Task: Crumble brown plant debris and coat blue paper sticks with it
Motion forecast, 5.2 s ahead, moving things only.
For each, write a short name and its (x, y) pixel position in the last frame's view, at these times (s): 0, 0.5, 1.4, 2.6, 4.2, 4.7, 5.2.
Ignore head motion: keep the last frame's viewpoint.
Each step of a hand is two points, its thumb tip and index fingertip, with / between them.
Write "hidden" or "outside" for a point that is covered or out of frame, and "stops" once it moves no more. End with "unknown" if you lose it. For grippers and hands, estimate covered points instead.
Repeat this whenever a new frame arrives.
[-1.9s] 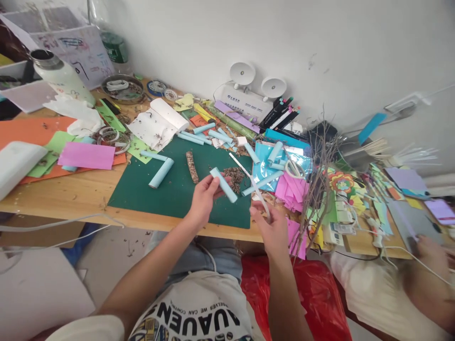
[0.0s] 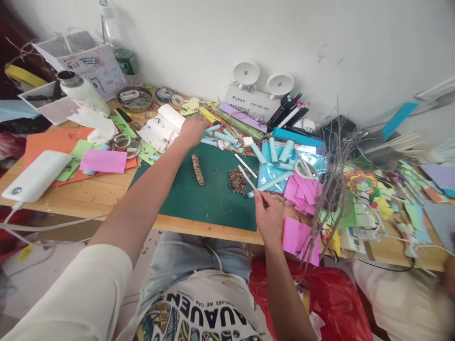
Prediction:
thin white stick: (249, 181) (250, 185) (246, 192) (220, 199) hidden (214, 236) (216, 231)
narrow light blue paper tube: (208, 141) (214, 158) (230, 204) (213, 171) (209, 174) (209, 178) (208, 181)
left hand: (203, 130)/(209, 129) (211, 140)/(212, 139) (222, 204)/(231, 201) (214, 165)/(220, 163) (216, 176)/(216, 184) (215, 178)/(216, 185) (214, 183)/(215, 190)
right hand: (258, 192)/(253, 193) (260, 202)/(253, 200) (240, 203)/(238, 203) (221, 210)/(215, 215) unknown

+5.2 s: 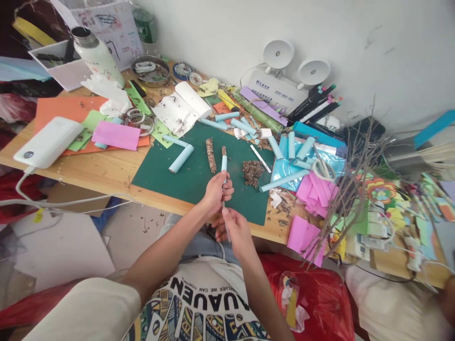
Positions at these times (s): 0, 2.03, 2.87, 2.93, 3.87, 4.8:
thin white stick: (225, 220) (268, 216) (252, 209) (250, 209) (249, 204) (228, 213)
narrow light blue paper tube: (224, 168) (272, 149) stops
slim light blue paper tube: (213, 124) (213, 124) (232, 84) (225, 82) (209, 94) (209, 94)
wide light blue paper tube: (227, 117) (227, 117) (227, 117) (227, 117) (234, 95) (224, 175)
left hand: (228, 170)/(228, 178) (244, 122)/(246, 122) (229, 95)/(229, 90) (224, 90)/(223, 87) (234, 106)/(236, 102) (223, 166)/(230, 175)
right hand: (223, 209)/(218, 217) (261, 243)/(255, 234) (251, 237)/(244, 229) (250, 237)/(243, 229) (250, 229)/(244, 225) (227, 225)/(221, 226)

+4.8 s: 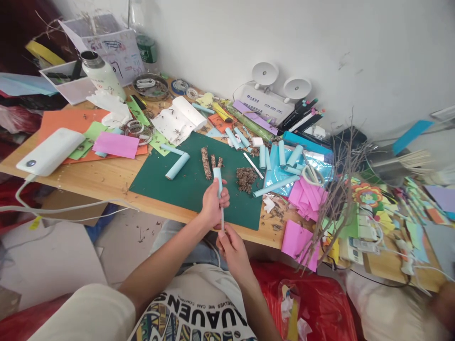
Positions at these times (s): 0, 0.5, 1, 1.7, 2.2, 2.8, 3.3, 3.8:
thin white stick: (223, 218) (220, 207) (219, 205) (218, 201) (219, 211) (221, 225) hidden hidden
left hand: (217, 172)/(224, 181) (215, 167)/(221, 176) (218, 174)/(219, 181) (222, 176)/(222, 183) (224, 177)/(223, 185) (220, 175)/(221, 183) (224, 177)/(222, 185) (225, 178)/(225, 191)
right hand: (221, 229)/(216, 231) (220, 208)/(218, 219) unknown

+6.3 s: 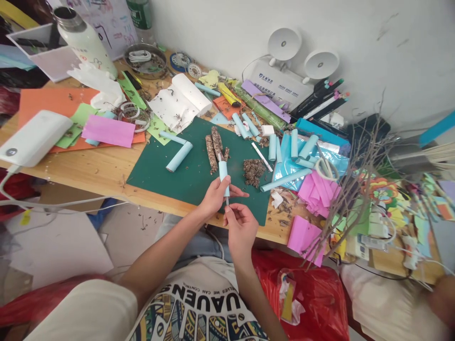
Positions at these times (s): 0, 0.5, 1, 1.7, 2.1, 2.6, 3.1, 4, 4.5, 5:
thin white stick: (227, 203) (246, 225) (266, 181) (262, 147) (260, 132) (259, 129) hidden hidden hidden hidden
wide light blue paper tube: (224, 177) (219, 158) (235, 138) (254, 114) stops
long brown debris roll: (211, 154) (211, 154) (211, 154) (213, 158) (227, 161) (220, 152) (227, 151) (214, 148) stops
thick brown debris roll: (217, 143) (215, 136) (215, 136) (218, 151) (231, 155) (222, 147) (228, 145) (217, 142) stops
short brown debris roll: (226, 154) (226, 154) (226, 154) (226, 154) (237, 163) hidden hidden (221, 159) (223, 160) (223, 163)
left hand: (233, 175)/(230, 183) (229, 161)/(227, 165) unknown
right hand: (226, 206)/(228, 210) (253, 264)/(245, 264) (272, 214)/(262, 213) (290, 156)/(283, 144) (267, 150)/(270, 143) (226, 153)/(227, 143) (239, 147)/(230, 145) (226, 160)/(225, 156) (227, 162)/(225, 162) (225, 165)/(222, 161)

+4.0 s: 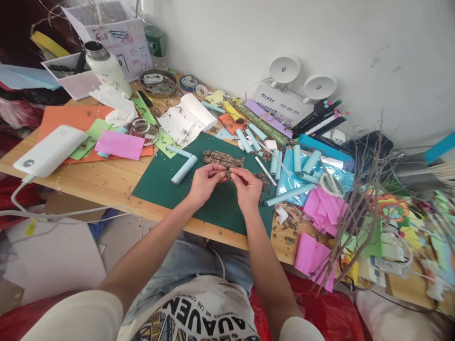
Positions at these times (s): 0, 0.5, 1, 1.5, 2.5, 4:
short brown debris roll: (227, 174) (229, 175) (229, 178) (229, 178) (221, 183) (221, 183)
long light blue paper stick: (290, 194) (290, 194) (290, 194) (290, 194) (290, 194) (304, 194)
left hand: (229, 173)/(226, 171) (225, 174)/(226, 179) (227, 178)/(226, 177) (226, 177)/(227, 178) (219, 180)/(223, 177) (216, 180)/(224, 180)
right hand: (232, 174)/(230, 170) (232, 176)/(231, 176) (230, 179)/(228, 175) (232, 179)/(230, 177) (230, 181)/(225, 180) (282, 202)/(280, 203)

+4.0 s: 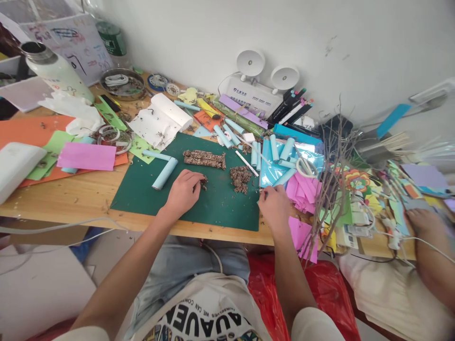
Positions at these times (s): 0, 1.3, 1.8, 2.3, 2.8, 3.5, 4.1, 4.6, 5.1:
clump of brown plant debris: (240, 179) (240, 179) (233, 180) (237, 186) (241, 184) (237, 182) (229, 183) stops
left hand: (199, 181)/(206, 180) (199, 181)/(207, 181) (199, 181)/(207, 180) (241, 179)/(242, 180) (231, 179)/(237, 176) (228, 182)/(234, 178) (195, 171)/(198, 164) (209, 181)/(213, 171) (207, 181)/(207, 179)
right hand: (264, 191)/(263, 192) (248, 179)/(240, 170) (241, 170)/(238, 171) (245, 176)/(241, 179) (247, 179)/(244, 177) (248, 184)/(240, 180) (224, 167)/(226, 166) (222, 180)/(218, 177) (213, 180)/(208, 180)

